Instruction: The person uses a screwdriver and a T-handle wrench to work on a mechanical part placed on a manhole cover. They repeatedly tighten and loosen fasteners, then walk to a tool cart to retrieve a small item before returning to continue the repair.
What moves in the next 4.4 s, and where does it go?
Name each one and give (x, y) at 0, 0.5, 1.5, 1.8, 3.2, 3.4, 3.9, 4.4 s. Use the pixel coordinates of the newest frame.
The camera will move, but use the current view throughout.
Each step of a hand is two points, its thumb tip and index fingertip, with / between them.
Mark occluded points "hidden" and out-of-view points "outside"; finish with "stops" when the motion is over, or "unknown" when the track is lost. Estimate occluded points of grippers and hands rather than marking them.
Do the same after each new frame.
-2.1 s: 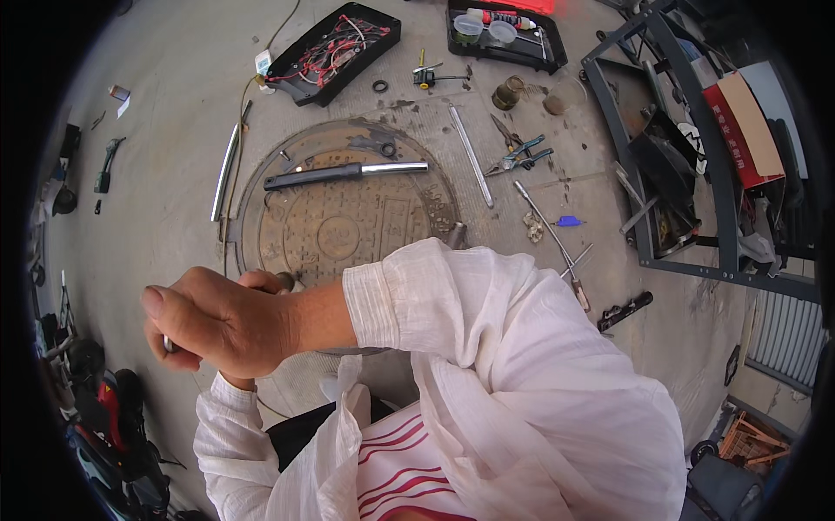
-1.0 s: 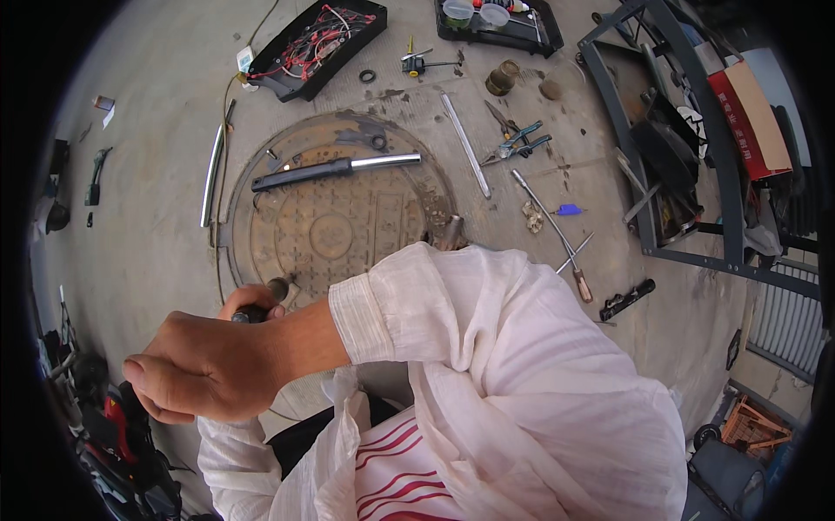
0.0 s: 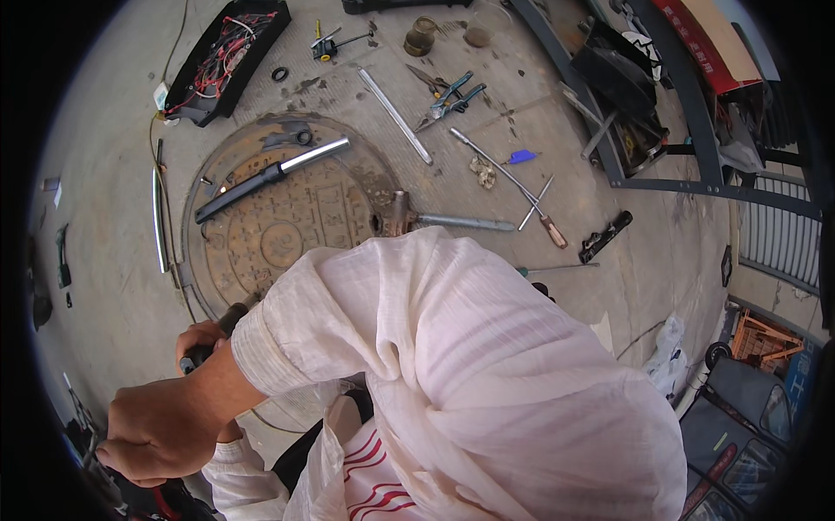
black and chrome fork shock absorber: (209, 345) (218, 340) (234, 330) (239, 334) (241, 335) (240, 333) (241, 318) (235, 327)
long L-shaped steel hex wrench: hidden hidden (152, 402) (149, 387) (158, 404) (170, 400) (175, 375) (169, 393)
left hand: (137, 457)/(168, 477) (130, 454)/(164, 479) (254, 331)/(232, 316) (260, 340)/(237, 323) (262, 336)/(238, 320) (259, 334)/(236, 320) (257, 324)/(235, 308) (255, 332)/(228, 311)
right hand: (115, 452)/(177, 478) (95, 428)/(157, 467) (83, 353)/(191, 412) (80, 341)/(193, 400) (84, 354)/(198, 413) (88, 336)/(199, 404) (86, 304)/(188, 378) (86, 318)/(184, 401)

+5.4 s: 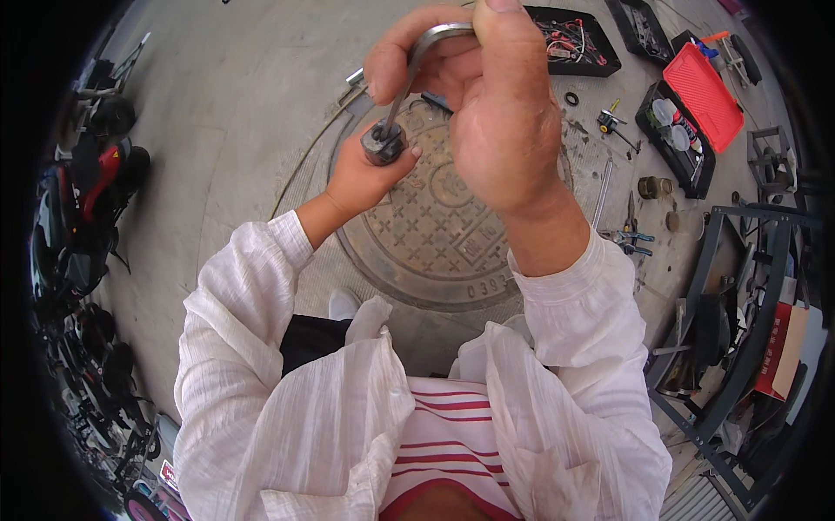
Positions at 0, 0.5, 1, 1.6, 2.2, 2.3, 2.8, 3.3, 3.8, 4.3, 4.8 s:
black and chrome fork shock absorber: (382, 145) (372, 155) (343, 229) (404, 215) (360, 228) (360, 228) (361, 221) (364, 214) (367, 214) (374, 203) (384, 225)
long L-shaped steel hex wrench: (410, 76) (409, 82) (450, 123) (466, 207) (470, 240) (471, 238) (468, 231) stops
left hand: (422, 154)/(404, 150) (401, 177)/(388, 165) (399, 199)/(384, 197) (415, 233)/(404, 213) (418, 243)/(416, 226) (419, 240)/(417, 223) (419, 235)/(419, 216) (423, 229)/(427, 210) (432, 229)/(433, 210) (444, 215)/(440, 190) outside
right hand: outside/(390, 80) (514, 18)/(394, 69) (510, 94)/(468, 101) (509, 200)/(495, 214) (502, 244)/(506, 269) (501, 243)/(506, 265) (496, 236)/(507, 249) (497, 227)/(507, 238) (497, 231)/(505, 238) (526, 232)/(531, 230) (605, 272)/(619, 266)

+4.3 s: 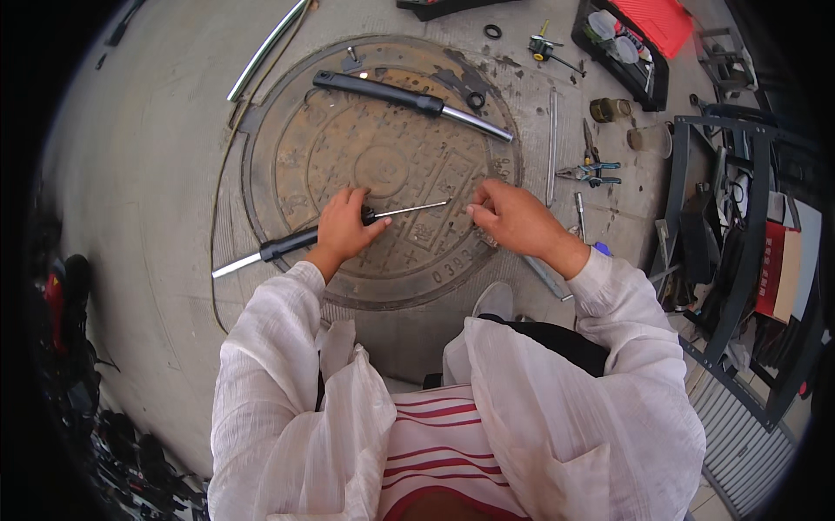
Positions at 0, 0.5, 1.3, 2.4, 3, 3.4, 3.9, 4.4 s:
right hand: (474, 216)/(479, 207) (582, 267)/(598, 251) (609, 518)/(609, 516) (624, 516)/(608, 512) (612, 507)/(602, 504) (607, 513)/(596, 512) (727, 430)/(724, 425) (757, 402)/(755, 399)

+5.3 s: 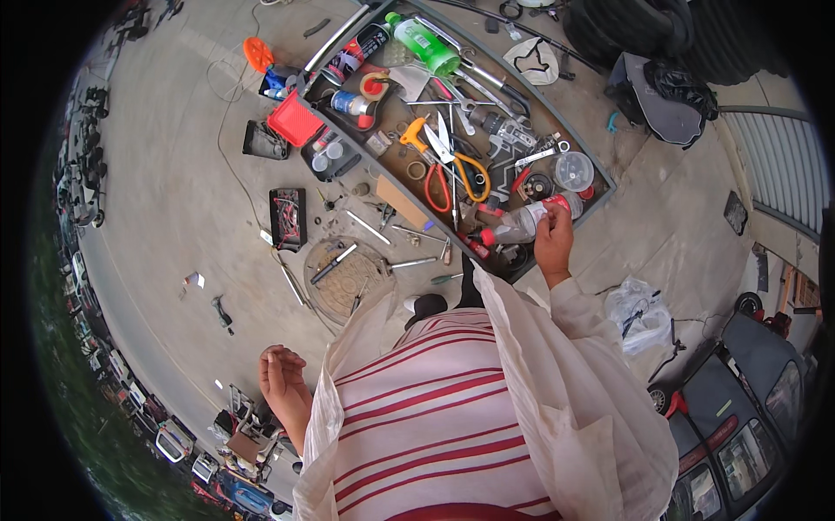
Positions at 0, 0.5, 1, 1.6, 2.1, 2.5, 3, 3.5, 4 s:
left hand: (269, 354)/(281, 348) (275, 366)/(284, 359) (277, 373)/(286, 365) (279, 374)/(287, 366) (289, 404)/(296, 397) (316, 436)/(320, 430) (300, 459)/(302, 455) (212, 420)/(214, 416) (165, 362)/(166, 359)
right hand: (543, 217)/(546, 206) (535, 220)/(536, 210) (529, 220)/(530, 208) (556, 238)/(556, 232) (526, 241)/(526, 233) (445, 246)/(443, 237) (374, 298)/(376, 290) (347, 269)/(353, 269) (213, 233)/(218, 232)

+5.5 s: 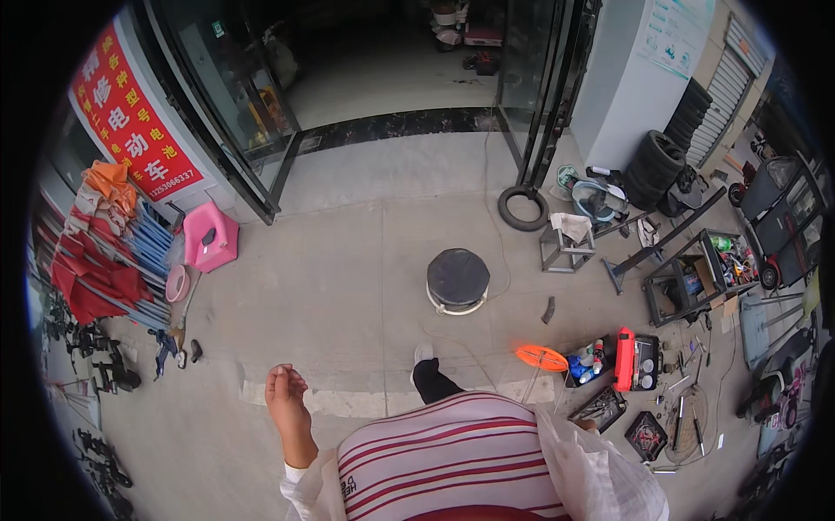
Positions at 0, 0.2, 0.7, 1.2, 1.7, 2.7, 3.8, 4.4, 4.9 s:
left hand: (284, 368)/(292, 367) (276, 272)/(284, 274) (281, 156)/(284, 157) (355, 64)/(358, 66) (382, 41)/(383, 43) (450, 5)/(452, 7) (476, 40)/(475, 41) (478, 43)/(478, 44) (496, 28)/(495, 29)
right hand: (566, 424)/(570, 422) (522, 369)/(526, 368) (449, 188)/(450, 192) (460, 178)/(462, 184) (480, 83)/(480, 87) (489, 78)/(487, 84) (541, 94)/(542, 97) (545, 100)/(547, 101) (523, 64)/(526, 67)

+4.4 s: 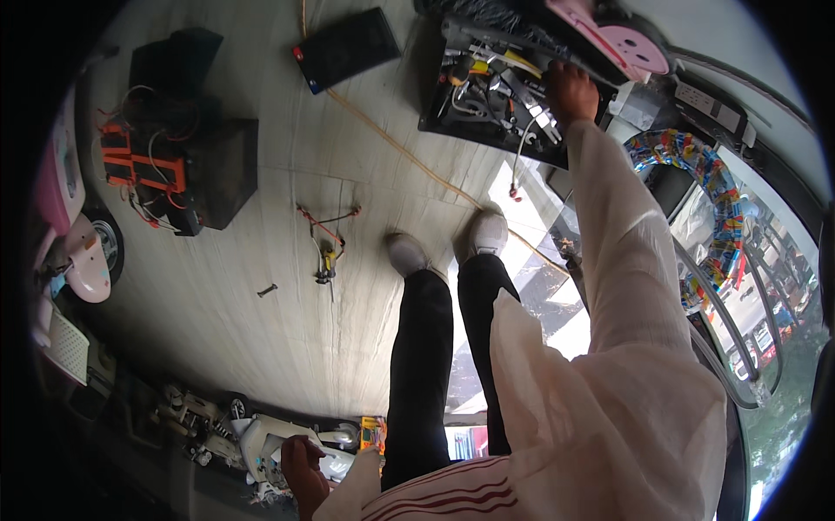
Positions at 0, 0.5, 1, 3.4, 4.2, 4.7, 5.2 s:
long screwdriver with green and black handle: hidden (628, 329) (555, 480) (611, 454) (675, 420) (684, 406) (724, 385)
left hand: (297, 442)/(304, 441) outside unknown
right hand: (550, 75)/(555, 68) (603, 364)/(615, 346) (539, 492)/(536, 487) (611, 452)/(610, 452) (672, 421)/(671, 420) (684, 405)/(682, 405) (721, 387)/(720, 386)

